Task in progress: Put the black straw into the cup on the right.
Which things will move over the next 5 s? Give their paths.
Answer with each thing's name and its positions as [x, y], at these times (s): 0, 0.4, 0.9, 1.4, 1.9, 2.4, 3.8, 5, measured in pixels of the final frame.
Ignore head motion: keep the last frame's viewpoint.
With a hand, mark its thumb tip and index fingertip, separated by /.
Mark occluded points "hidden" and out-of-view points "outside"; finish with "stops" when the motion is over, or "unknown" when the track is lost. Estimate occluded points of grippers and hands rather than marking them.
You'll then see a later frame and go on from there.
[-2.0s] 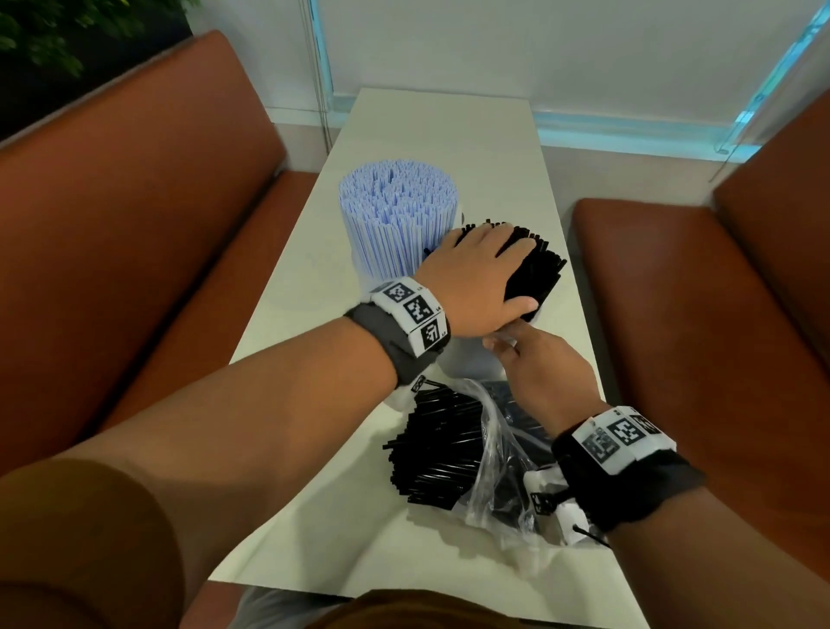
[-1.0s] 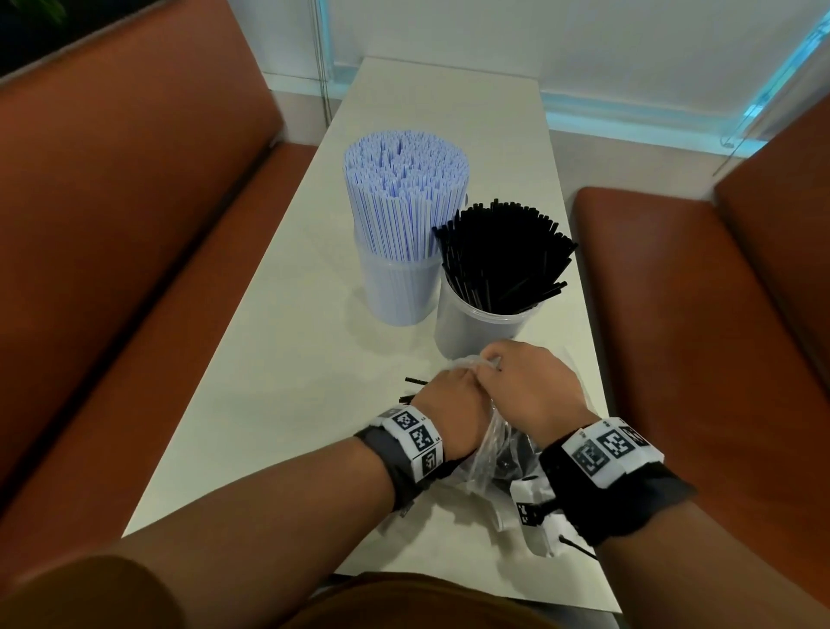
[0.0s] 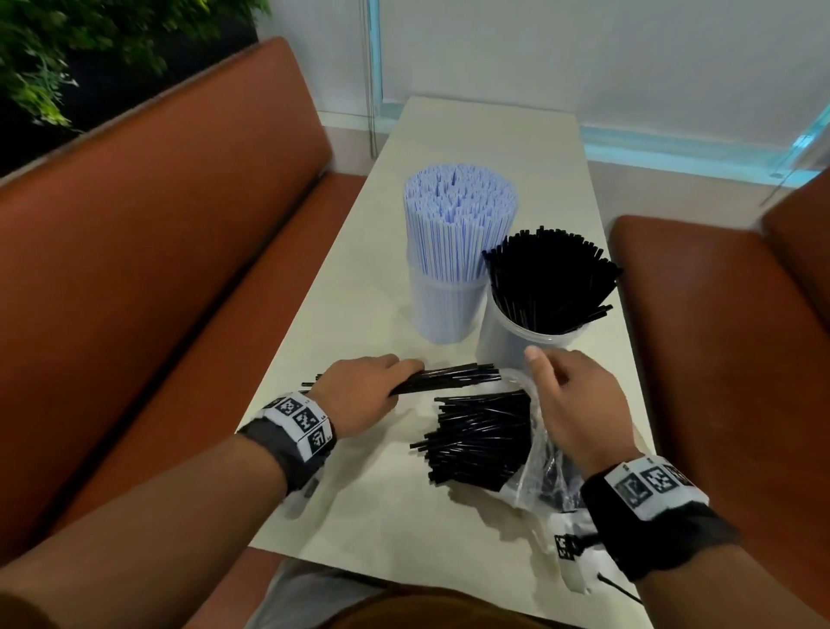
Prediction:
bunch of black straws: [402, 381] [440, 379] [458, 298] [485, 288] [515, 286] [536, 212] hidden hidden
left hand: [398, 389]/[422, 359] [453, 390]/[467, 363] [492, 297]/[487, 286] [516, 279]/[503, 266] [549, 261]/[545, 245] [559, 172]/[550, 167] [584, 310]/[587, 259] [519, 431]/[532, 401]
right hand: [534, 349]/[526, 365] [529, 332]/[516, 327] [558, 329]/[503, 345] [535, 316]/[487, 322] [499, 371]/[514, 374] [549, 340]/[550, 340] [551, 337]/[550, 345] [533, 374]/[533, 384]

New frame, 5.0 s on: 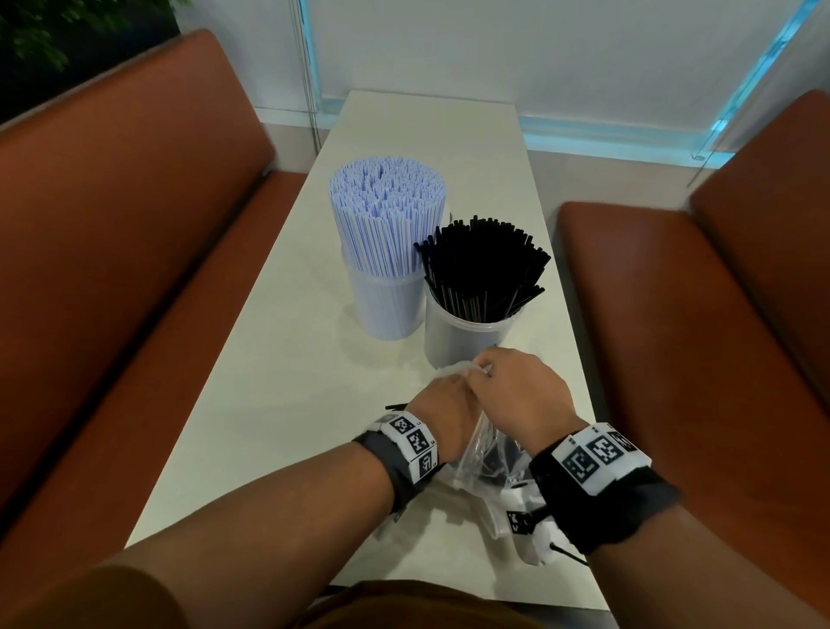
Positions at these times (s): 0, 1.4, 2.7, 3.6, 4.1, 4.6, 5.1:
bunch of black straws: hidden [379, 366] [438, 287] [475, 259] hidden hidden hidden
left hand: [465, 420]/[477, 390] [436, 366]/[442, 339] [461, 248]/[457, 242] [505, 261]/[486, 256] [515, 287]/[506, 232] [414, 340]/[413, 345] [456, 428]/[468, 401]
right hand: [473, 363]/[474, 372] [461, 311]/[428, 327] [431, 361]/[448, 375] [486, 325]/[487, 328] [489, 325]/[485, 329] [454, 350]/[482, 358] [468, 373]/[469, 380]

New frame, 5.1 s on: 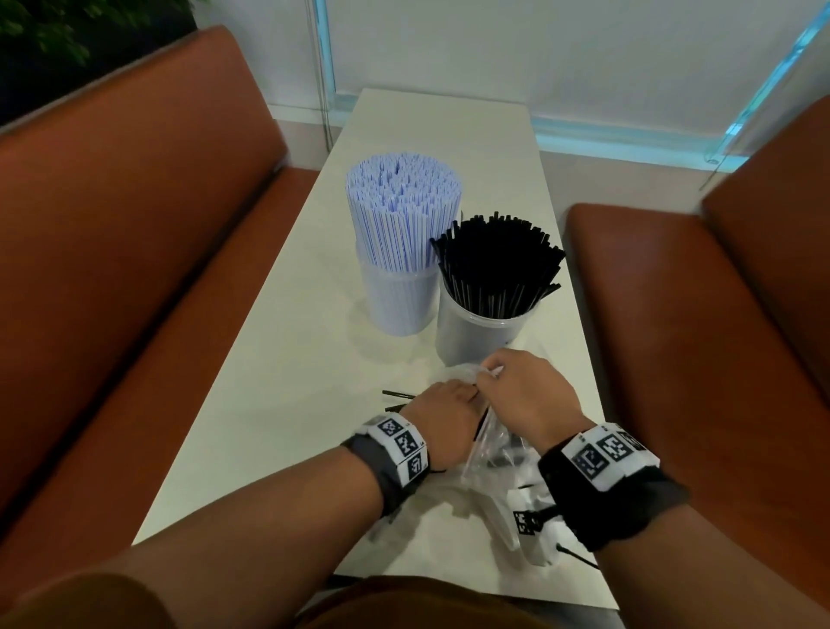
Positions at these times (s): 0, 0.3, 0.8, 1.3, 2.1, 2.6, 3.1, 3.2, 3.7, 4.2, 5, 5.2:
bunch of black straws: hidden hidden [391, 388] [387, 360] [397, 262] [430, 256] [436, 271] [435, 276] [459, 243] [482, 241] hidden hidden
left hand: [467, 424]/[479, 398] [473, 414]/[485, 388] [407, 402]/[411, 386] [383, 370]/[406, 348] [427, 228]/[416, 213] [447, 216]/[429, 209] [459, 242]/[455, 243] [458, 236]/[461, 234] [484, 191]/[468, 185] [513, 215]/[493, 225] [543, 259]/[542, 213] [535, 299]/[534, 247]
right hand: [480, 370]/[481, 377] [484, 370]/[483, 376] [503, 363]/[490, 353] [508, 309]/[467, 316] [516, 290]/[459, 312] [508, 292]/[464, 307] [439, 352]/[450, 348] [447, 349]/[460, 350] [507, 337]/[503, 312] [504, 321]/[503, 323] [504, 321]/[502, 322] [510, 325]/[506, 327]

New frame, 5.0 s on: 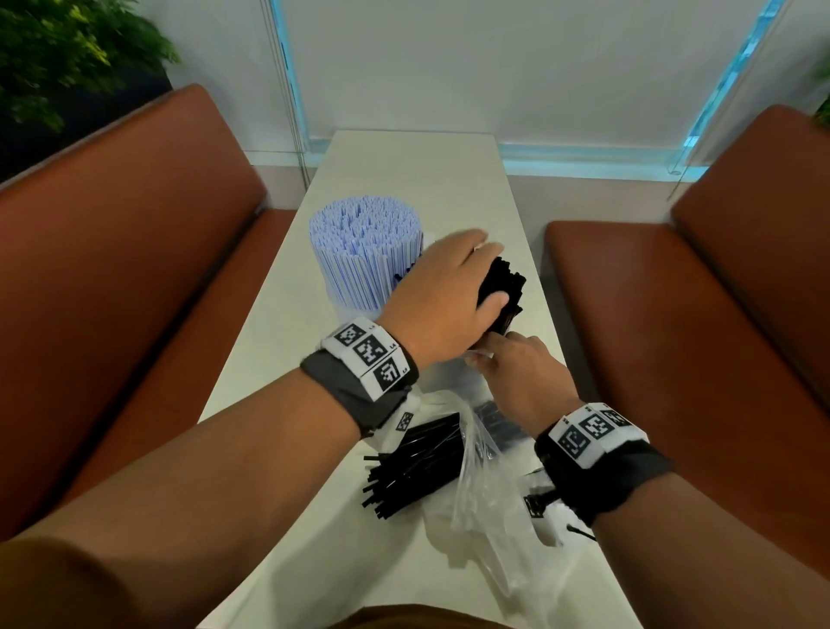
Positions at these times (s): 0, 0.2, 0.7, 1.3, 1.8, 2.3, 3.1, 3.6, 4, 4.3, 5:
bunch of black straws: hidden hidden hidden hidden [415, 439] [350, 423] [368, 358] [377, 304] [384, 308] [406, 319] [414, 250]
left hand: [500, 291]/[495, 246] [498, 329]/[494, 278] [457, 319]/[454, 290] [459, 450]/[455, 420] [450, 437]/[452, 416] [369, 427]/[377, 402] [401, 334]/[394, 312] [399, 280]/[382, 273] [408, 294]/[397, 286] [425, 287]/[418, 284] [426, 201]/[418, 204]
right hand: [474, 351]/[473, 351] [481, 354]/[478, 356] [469, 352]/[476, 355] [464, 399]/[460, 399] [467, 393]/[463, 394] [462, 383]/[462, 389] [467, 336]/[428, 352] [478, 330]/[418, 346] [401, 399]/[411, 394] [414, 394]/[428, 395] [468, 351]/[469, 357]

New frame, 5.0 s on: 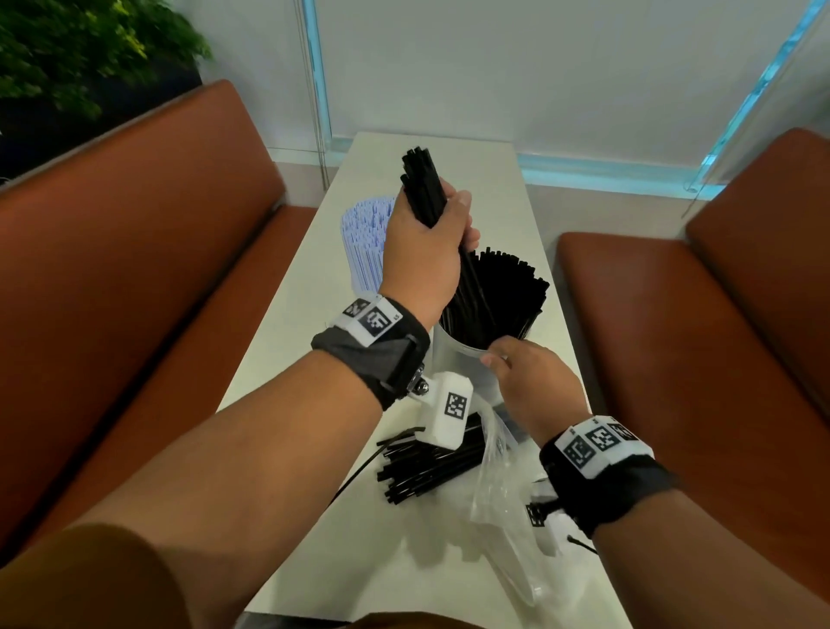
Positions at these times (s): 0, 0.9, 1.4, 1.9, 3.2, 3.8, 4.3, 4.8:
bunch of black straws: [433, 462] [433, 462] [433, 462] [433, 462] [403, 422] [397, 448] [393, 443] [357, 401]
left hand: [464, 202]/[456, 204] [512, 294]/[503, 237] [505, 340]/[505, 283] [443, 354]/[440, 356] [423, 428]/[437, 412] [436, 461]/[428, 438] [417, 447]/[421, 430] [378, 402]/[386, 389]
right hand: [489, 351]/[489, 358] [491, 351]/[487, 356] [506, 358]/[503, 366] [482, 359]/[502, 373] [489, 390]/[471, 380] [493, 392]/[474, 383] [491, 393]/[473, 386] [483, 363]/[468, 363]

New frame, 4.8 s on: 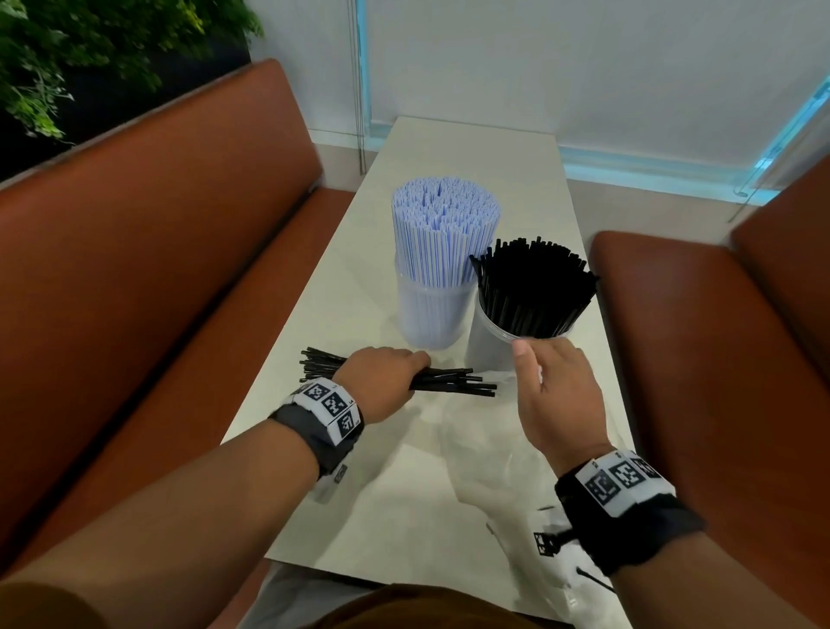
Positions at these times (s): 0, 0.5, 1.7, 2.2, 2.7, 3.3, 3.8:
bunch of black straws: [398, 374] [445, 353] [462, 288] [491, 250] [518, 230] [524, 228] [525, 232]
left hand: [415, 379]/[423, 367] [481, 356]/[488, 338] [496, 273]/[498, 266] [514, 216]/[510, 203] [534, 186]/[526, 173] [545, 194]/[540, 179] [548, 201]/[545, 189]
right hand: [528, 345]/[510, 346] [539, 306]/[496, 322] [472, 373]/[485, 374] [524, 364]/[531, 334] [536, 341]/[532, 349] [546, 314]/[545, 362] [536, 317]/[540, 356]

